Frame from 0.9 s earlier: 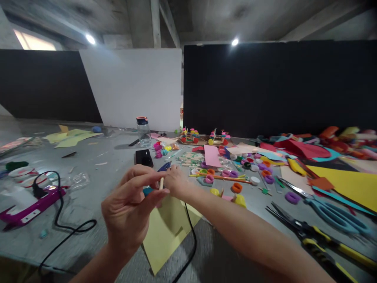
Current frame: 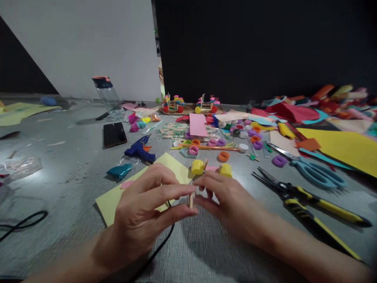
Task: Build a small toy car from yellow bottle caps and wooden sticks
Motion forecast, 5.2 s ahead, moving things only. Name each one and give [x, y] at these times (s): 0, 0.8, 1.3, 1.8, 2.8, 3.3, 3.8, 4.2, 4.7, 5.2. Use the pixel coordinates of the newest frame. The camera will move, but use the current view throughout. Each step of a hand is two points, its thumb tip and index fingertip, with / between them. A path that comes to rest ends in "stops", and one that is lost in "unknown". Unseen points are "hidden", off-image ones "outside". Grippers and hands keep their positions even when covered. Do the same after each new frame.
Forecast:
short wooden stick: [191, 200] [190, 197] [193, 199] [196, 200] [200, 195] [196, 210] [198, 205] [200, 208] [201, 205] [202, 204]
short wooden stick: hidden [198, 199] [200, 198] [199, 199] [203, 193] [198, 207] [201, 203] [202, 205] [204, 202] [204, 201]
left hand: [196, 210]/[202, 191] [192, 206]/[198, 187] [193, 202]/[196, 189] [192, 202]/[198, 191] [182, 180]/[189, 177] [197, 195]/[191, 216] [194, 192]/[188, 215] [197, 199]/[193, 221] [198, 201]/[201, 202] [199, 204]/[204, 191]
right hand: [196, 199]/[193, 193] [204, 211]/[192, 187] [205, 206]/[207, 208] [201, 207]/[207, 214] [208, 203]/[212, 205] [207, 213]/[207, 222] [200, 207]/[204, 222] [203, 208]/[211, 228] [204, 206]/[214, 226] [204, 205]/[215, 223]

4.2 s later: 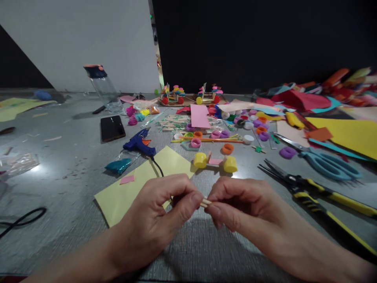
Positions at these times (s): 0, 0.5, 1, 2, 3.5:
short wooden stick: [204, 204] [206, 201] [206, 200] [207, 177] [203, 213]
short wooden stick: [206, 201] [208, 198] [208, 197] [209, 176] [208, 211]
left hand: [200, 195]/[196, 219] [202, 197]/[205, 198] [203, 201]/[208, 187] [203, 201]/[191, 176] [214, 237]/[210, 195]
right hand: [208, 205]/[217, 226] [208, 203]/[220, 225] [209, 202]/[221, 222] [212, 181]/[222, 202] [213, 200]/[210, 208]

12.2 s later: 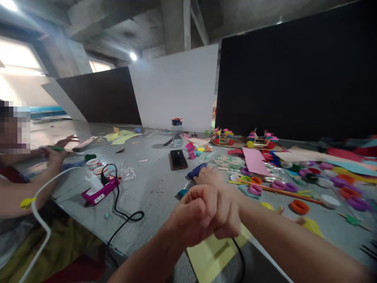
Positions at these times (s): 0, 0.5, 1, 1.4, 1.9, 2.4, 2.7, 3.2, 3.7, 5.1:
short wooden stick: hidden hidden [213, 201] [214, 199] [232, 211] [267, 233] [280, 242] [278, 239] [278, 240] hidden
short wooden stick: hidden hidden [215, 200] [216, 199] [234, 210] [270, 232] [283, 240] [280, 238] [280, 240] hidden
short wooden stick: [298, 255] [298, 255] [298, 255] [298, 255] [298, 247] [299, 240] [284, 235] [284, 241] [282, 242] [287, 254]
left hand: [202, 199]/[199, 222] [211, 166]/[210, 167] [217, 209]/[212, 200] [215, 203]/[213, 201] [215, 200]/[212, 199] [265, 235]/[271, 222] [277, 244]/[284, 229] [276, 244]/[282, 229] [277, 243]/[284, 230] [276, 251]/[295, 244]

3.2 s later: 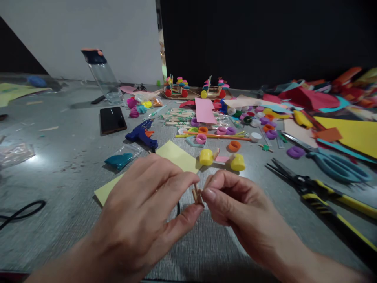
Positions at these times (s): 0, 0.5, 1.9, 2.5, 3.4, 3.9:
short wooden stick: [195, 196] [195, 197] hidden hidden [204, 202] [208, 201]
short wooden stick: [197, 193] [197, 196] hidden hidden [206, 198] [208, 198]
short wooden stick: [201, 196] [200, 196] [204, 206] [205, 201] [206, 194] [207, 195]
left hand: [193, 201]/[200, 183] [195, 199]/[202, 184] [194, 206]/[212, 194] [193, 192]/[198, 197] [186, 192]/[201, 191] [202, 197]/[200, 208]
right hand: [204, 190]/[213, 201] [200, 195]/[211, 203] [207, 200]/[212, 197] [205, 189]/[208, 195] [206, 213]/[210, 204] [204, 206]/[210, 209]

